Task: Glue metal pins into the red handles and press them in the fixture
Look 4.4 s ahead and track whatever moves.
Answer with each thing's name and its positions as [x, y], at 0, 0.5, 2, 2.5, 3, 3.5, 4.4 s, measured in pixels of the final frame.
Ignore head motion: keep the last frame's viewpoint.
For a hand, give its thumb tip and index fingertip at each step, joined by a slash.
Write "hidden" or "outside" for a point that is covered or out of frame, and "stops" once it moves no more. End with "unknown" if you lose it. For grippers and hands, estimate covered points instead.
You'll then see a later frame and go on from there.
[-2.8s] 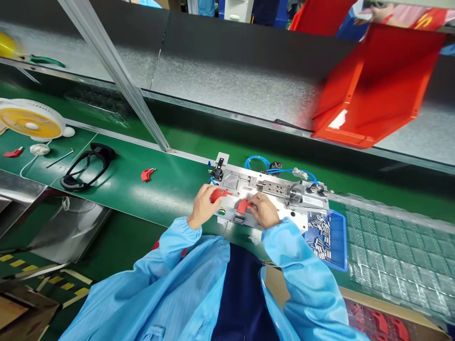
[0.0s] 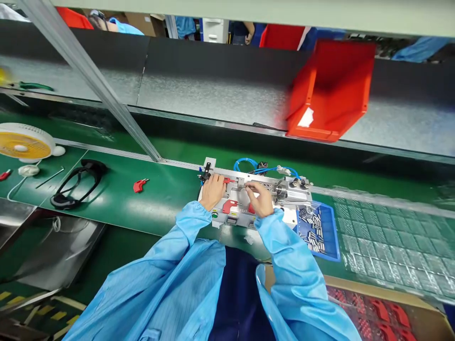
small metal pin: [248, 187] [233, 181] stops
left hand: [222, 182]/[222, 182] [221, 182]/[222, 181] [217, 184]/[221, 182] [218, 184]/[222, 179] [216, 184]/[222, 180] [215, 191]/[220, 183] [215, 191]/[220, 183]
right hand: [245, 186]/[241, 184] [234, 181]/[231, 180] [235, 182]/[231, 182] stops

